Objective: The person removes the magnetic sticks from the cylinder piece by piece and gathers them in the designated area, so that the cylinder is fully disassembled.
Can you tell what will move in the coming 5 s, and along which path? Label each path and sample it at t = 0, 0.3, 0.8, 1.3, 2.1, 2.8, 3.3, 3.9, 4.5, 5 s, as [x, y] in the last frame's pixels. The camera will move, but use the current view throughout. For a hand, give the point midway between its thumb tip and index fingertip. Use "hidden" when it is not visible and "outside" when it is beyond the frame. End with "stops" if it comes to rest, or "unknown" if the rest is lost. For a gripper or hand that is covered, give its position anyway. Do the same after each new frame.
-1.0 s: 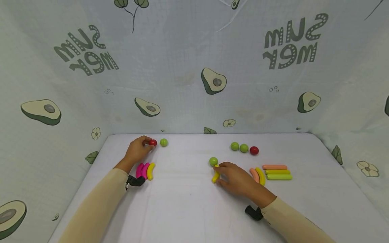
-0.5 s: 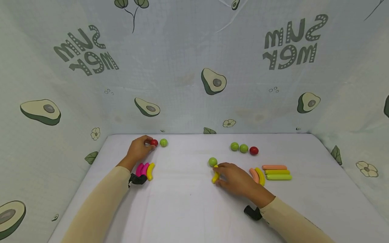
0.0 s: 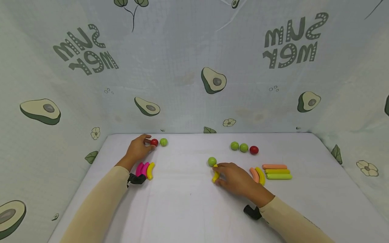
green magnetic ball: [212, 161] [211, 163] [209, 165] [208, 165] [208, 165] [203, 162] [196, 156] [182, 148] [164, 141] [152, 138]
left hand: [159, 143] [158, 140] [182, 150] [209, 166] [215, 166] [211, 163] [203, 157] [188, 149] [170, 142] [157, 139]

